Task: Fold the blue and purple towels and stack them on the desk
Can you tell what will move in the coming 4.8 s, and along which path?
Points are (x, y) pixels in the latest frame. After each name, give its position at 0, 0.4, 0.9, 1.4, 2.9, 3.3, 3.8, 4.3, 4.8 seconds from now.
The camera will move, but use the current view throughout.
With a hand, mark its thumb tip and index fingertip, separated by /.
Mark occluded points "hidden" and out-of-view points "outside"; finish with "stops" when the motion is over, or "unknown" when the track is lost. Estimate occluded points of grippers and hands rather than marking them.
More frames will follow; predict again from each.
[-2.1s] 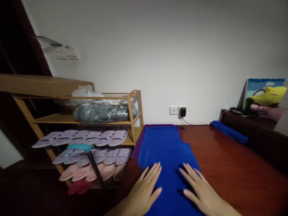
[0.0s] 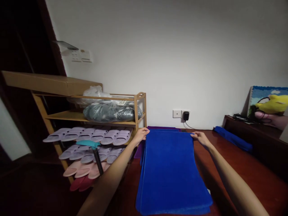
blue towel: (171, 169) (167, 151) (166, 141) (165, 146) stops
blue towel: (233, 139) (233, 139) (233, 139) (233, 139) (233, 139) (231, 136) (217, 150) (212, 170) (206, 183)
left hand: (151, 131)/(149, 132) (148, 120)/(147, 121) (149, 113)/(149, 115) (153, 129)/(151, 125) unknown
right hand: (190, 135)/(191, 136) (187, 122)/(188, 123) (184, 116)/(185, 118) (175, 131)/(177, 127) (234, 144)/(238, 144) (236, 145)/(240, 148) (217, 165)/(211, 159) (203, 197)/(196, 183) (199, 213)/(190, 204)

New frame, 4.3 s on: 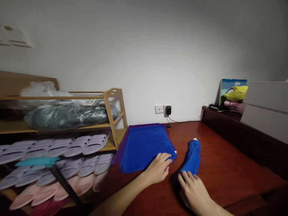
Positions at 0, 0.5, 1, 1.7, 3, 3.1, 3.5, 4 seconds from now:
blue towel: (192, 160) (186, 176) (183, 192) (174, 182) (171, 187) (171, 186) (169, 186) (153, 185)
left hand: (168, 168)/(175, 163) (173, 199)/(184, 175) (176, 187)/(183, 175) (151, 179)/(150, 182) (141, 168)/(140, 170) (143, 171)/(140, 173) (146, 200)/(146, 197) (129, 213)/outside
right hand: (185, 187)/(178, 176) (180, 207)/(171, 201) outside/(185, 213) (199, 166)/(198, 172) (179, 148)/(182, 152) (178, 146)/(180, 149) (161, 137)/(160, 137) (131, 154)/(135, 151)

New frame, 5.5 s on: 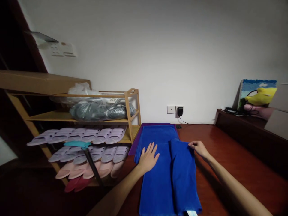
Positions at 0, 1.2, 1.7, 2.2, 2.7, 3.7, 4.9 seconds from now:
blue towel: (172, 177) (185, 175) (188, 174) (190, 175) (193, 173) (189, 174) (190, 175)
left hand: (158, 154)/(157, 145) (163, 156)/(164, 146) (166, 162)/(166, 149) (160, 151)/(160, 146) (153, 145)/(150, 145) (145, 136)/(142, 138) (155, 203)/(162, 181)
right hand: (190, 145)/(188, 146) (210, 148)/(211, 143) (216, 153)/(218, 147) (224, 155)/(226, 149) (227, 156)/(228, 149) (226, 156)/(227, 149) (259, 187)/(254, 172)

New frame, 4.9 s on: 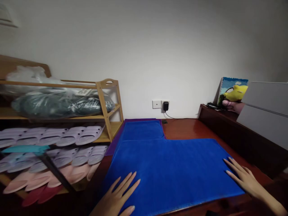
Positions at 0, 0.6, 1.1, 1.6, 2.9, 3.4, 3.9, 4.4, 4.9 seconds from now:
blue towel: (170, 171) (170, 171) (173, 172) (173, 172) (173, 172) (178, 170) (173, 164) (187, 150) (181, 142)
left hand: (131, 207)/(140, 182) (124, 208)/(133, 185) (125, 207)/(135, 185) (121, 190)/(128, 169) (179, 144)/(177, 139) (178, 139)/(176, 139) (175, 116)/(172, 118) (160, 105)/(157, 106) (147, 101)/(142, 97)
right hand: (229, 173)/(227, 160) (239, 170)/(242, 172) (235, 170)/(237, 160) (227, 169)/(223, 158) unknown

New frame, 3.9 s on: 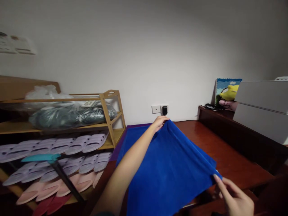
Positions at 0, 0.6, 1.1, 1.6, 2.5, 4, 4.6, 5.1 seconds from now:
blue towel: (173, 165) (184, 150) (177, 143) (173, 138) (130, 191) (145, 148) (142, 141) (146, 146)
left hand: (171, 119)/(169, 121) (155, 110)/(153, 111) (143, 108)/(139, 105) (132, 111)/(130, 107) (59, 150)/(62, 138) (118, 118)/(117, 119) (116, 113)/(115, 114) (133, 125)/(130, 120)

